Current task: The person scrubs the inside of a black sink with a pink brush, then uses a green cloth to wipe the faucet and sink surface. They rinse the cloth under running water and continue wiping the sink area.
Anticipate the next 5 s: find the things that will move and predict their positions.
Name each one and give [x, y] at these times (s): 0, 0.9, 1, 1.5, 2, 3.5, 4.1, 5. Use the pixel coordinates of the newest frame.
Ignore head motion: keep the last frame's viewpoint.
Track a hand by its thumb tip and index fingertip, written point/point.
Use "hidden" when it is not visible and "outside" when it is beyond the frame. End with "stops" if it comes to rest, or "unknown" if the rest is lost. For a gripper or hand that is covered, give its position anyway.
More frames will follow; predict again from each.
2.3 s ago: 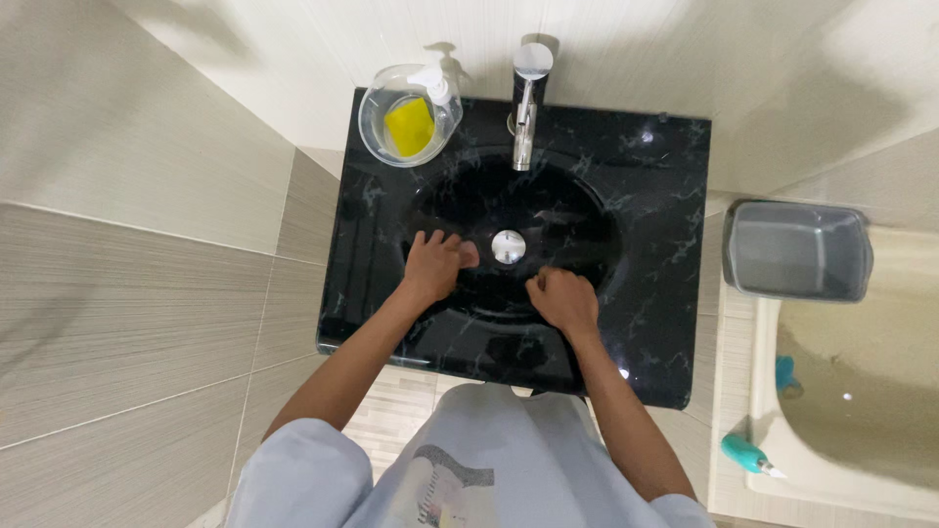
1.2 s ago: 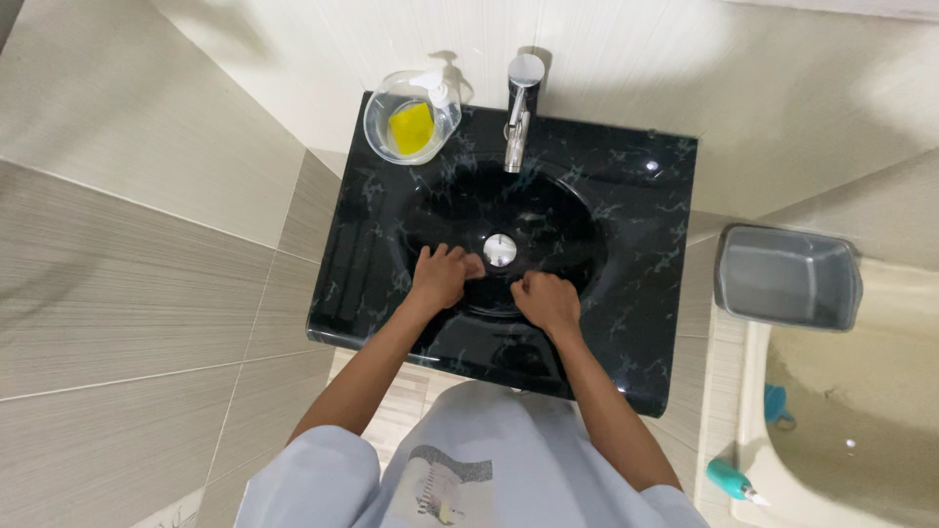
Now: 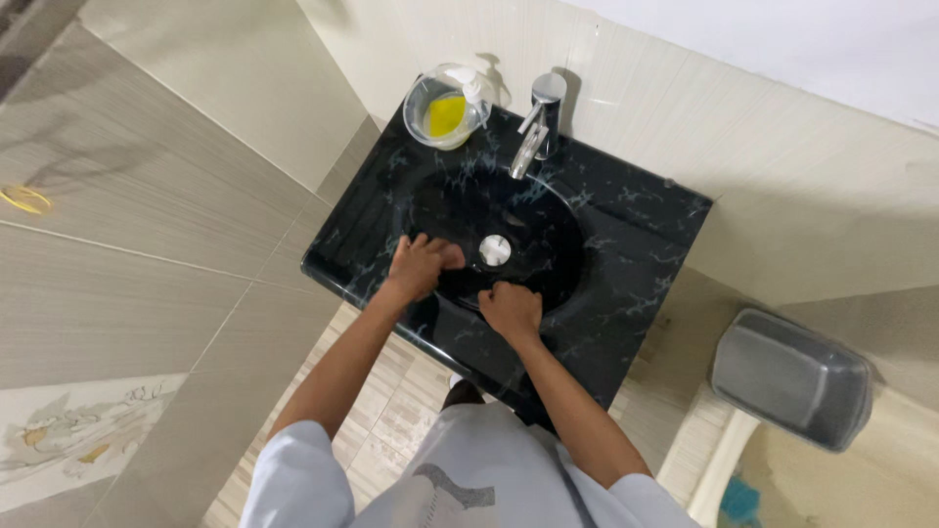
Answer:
pink scrub brush: [452, 257] [458, 230] [463, 258] [455, 254] [459, 222] [443, 251] [454, 264] [462, 248]
left hand: [432, 271]/[449, 252] [439, 245]/[459, 229] [437, 268]/[464, 257] [432, 256]/[456, 252] [436, 232]/[463, 222] [414, 259]/[442, 250] [441, 272]/[450, 260] [444, 257]/[459, 245]

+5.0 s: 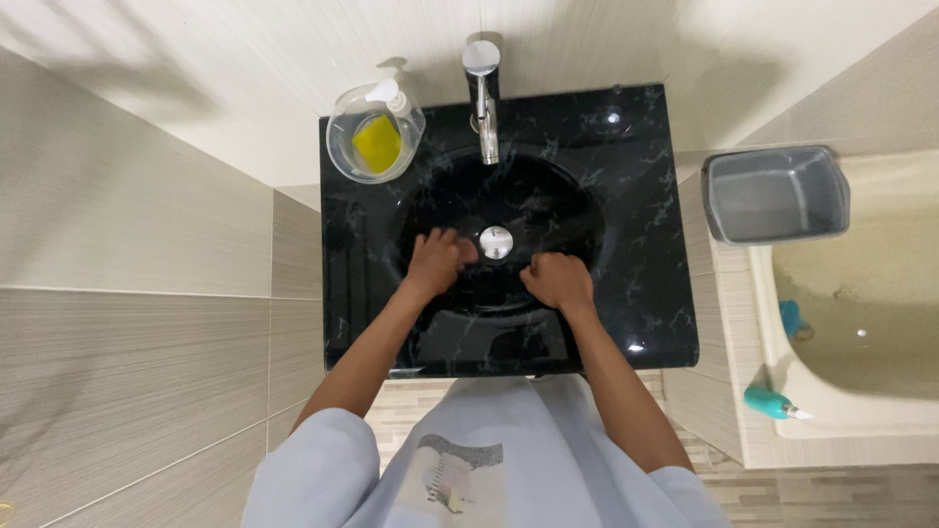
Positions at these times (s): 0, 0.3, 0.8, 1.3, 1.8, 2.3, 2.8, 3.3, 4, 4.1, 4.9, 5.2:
pink scrub brush: [465, 251] [489, 277] [453, 239] [435, 236] [453, 248] [451, 239] [446, 226] [457, 204] [471, 234] [460, 235] [468, 224] [465, 188]
left hand: [455, 270]/[460, 250] [479, 294]/[488, 265] [445, 249]/[451, 226] [427, 244]/[434, 222] [438, 264]/[453, 239] [434, 247]/[452, 228] [430, 241]/[449, 216] [444, 212]/[461, 190] [459, 230]/[479, 221] [449, 232]/[466, 224] [457, 228]/[474, 209] [448, 203]/[466, 177]

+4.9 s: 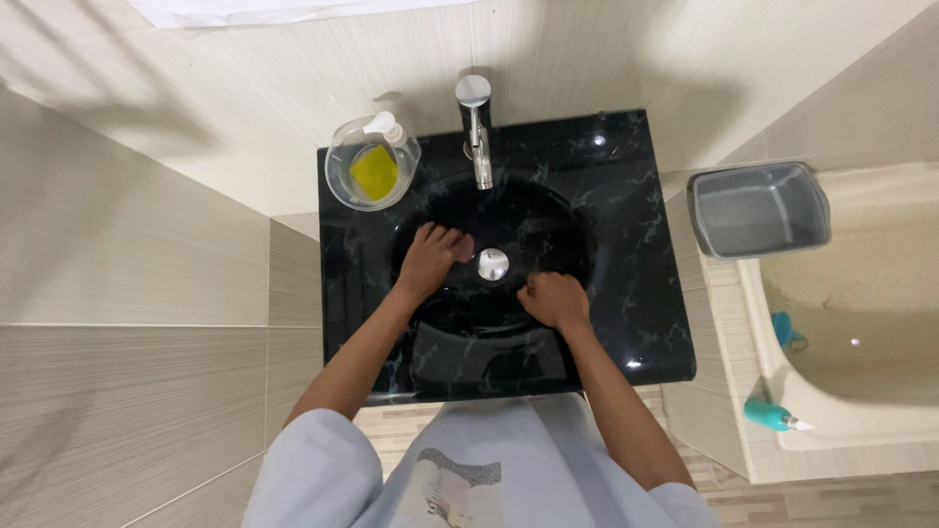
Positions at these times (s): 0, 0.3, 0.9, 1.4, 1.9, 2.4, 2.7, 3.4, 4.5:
pink scrub brush: [462, 248] [457, 214] [460, 250] [467, 249] [470, 236] [483, 215] [485, 237] [482, 208] [474, 207]
left hand: [451, 252]/[467, 234] [442, 228]/[458, 203] [449, 250]/[466, 237] [458, 249]/[471, 237] [459, 241]/[475, 225] [470, 224]/[484, 202] [474, 245]/[487, 225] [470, 224]/[478, 206] [467, 222]/[468, 197]

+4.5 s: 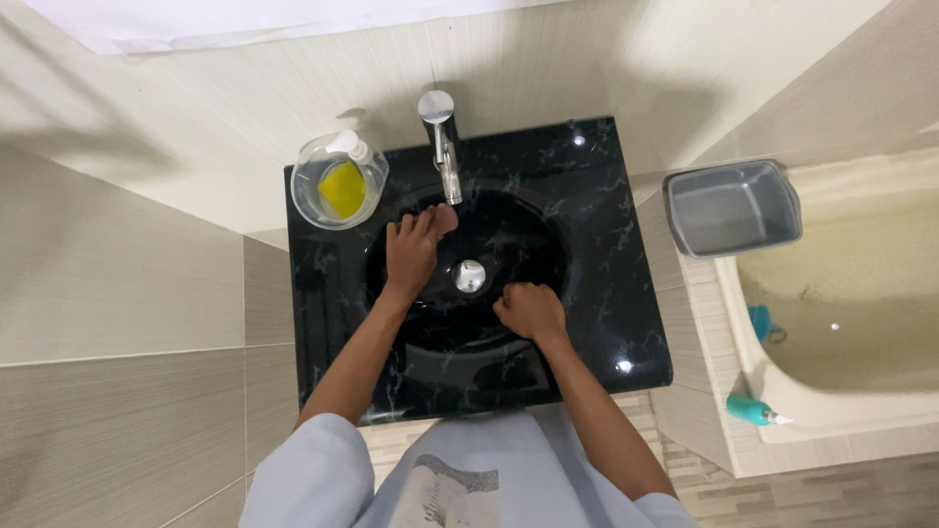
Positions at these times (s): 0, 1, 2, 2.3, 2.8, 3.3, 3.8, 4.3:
pink scrub brush: [443, 220] [469, 235] [480, 209] [479, 239] [481, 229] [493, 214] [527, 237] [516, 243]
left hand: [437, 235]/[436, 211] [456, 245]/[470, 226] [462, 222]/[479, 202] [460, 245]/[480, 231] [464, 235]/[485, 219] [473, 231]/[489, 206] [508, 244]/[529, 223] [503, 252]/[520, 229]
right hand: [501, 301]/[511, 307] [499, 300]/[511, 305] [519, 290]/[529, 297] [532, 285]/[544, 298] [530, 282]/[542, 293] [532, 282]/[543, 292] [534, 280]/[546, 292] [558, 272]/[560, 291]

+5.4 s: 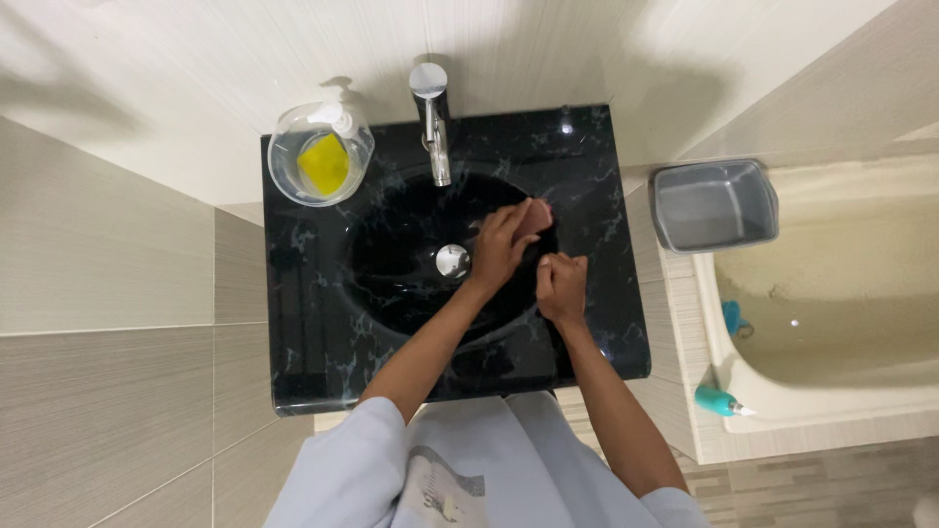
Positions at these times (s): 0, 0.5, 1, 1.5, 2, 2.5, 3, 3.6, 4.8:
pink scrub brush: [534, 219] [541, 245] [532, 217] [494, 186] [488, 176] [456, 182] [432, 222] [414, 202] [431, 238]
left hand: [535, 237]/[528, 198] [532, 266]/[538, 227] [537, 235]/[525, 196] [508, 199]/[477, 172] [502, 189]/[467, 167] [461, 202]/[444, 170] [427, 235]/[422, 207] [406, 223]/[403, 189] [426, 244]/[431, 224]
right hand: [543, 259]/[545, 279] [554, 255]/[549, 277] [540, 247]/[545, 266] [540, 240]/[548, 253] [540, 237]/[553, 256] [542, 237]/[553, 255] [539, 237]/[553, 255] [538, 234]/[546, 250] [536, 237]/[544, 250]

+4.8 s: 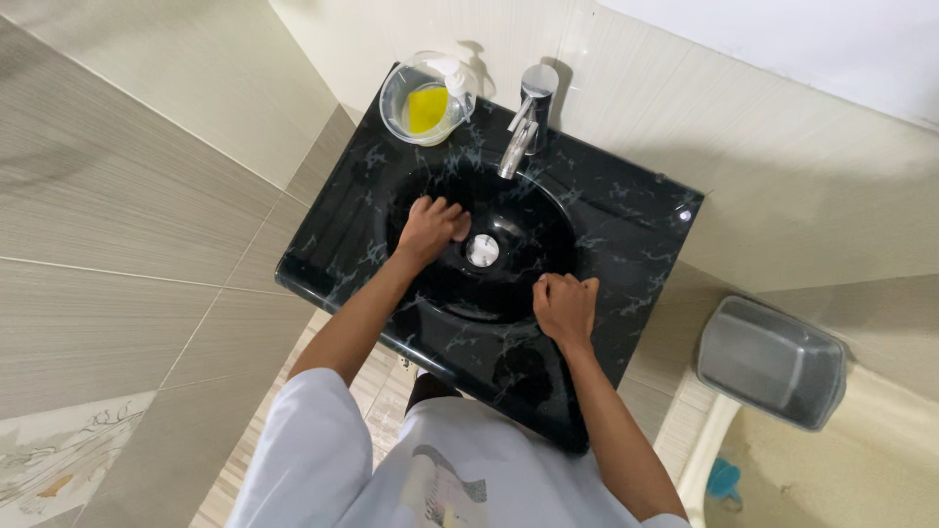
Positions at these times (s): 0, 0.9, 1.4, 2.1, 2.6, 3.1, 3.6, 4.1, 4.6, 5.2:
pink scrub brush: [459, 226] [453, 228] [467, 212] [442, 234] [433, 229] [434, 187] [444, 233] [451, 254] [420, 205] [448, 259]
left hand: [452, 228]/[467, 215] [453, 221]/[460, 224] [462, 208]/[477, 205] [437, 235]/[445, 227] [427, 227]/[437, 219] [419, 197]/[442, 173] [433, 233]/[444, 223] [440, 270]/[443, 249] [403, 221]/[417, 198] [432, 275]/[448, 253]

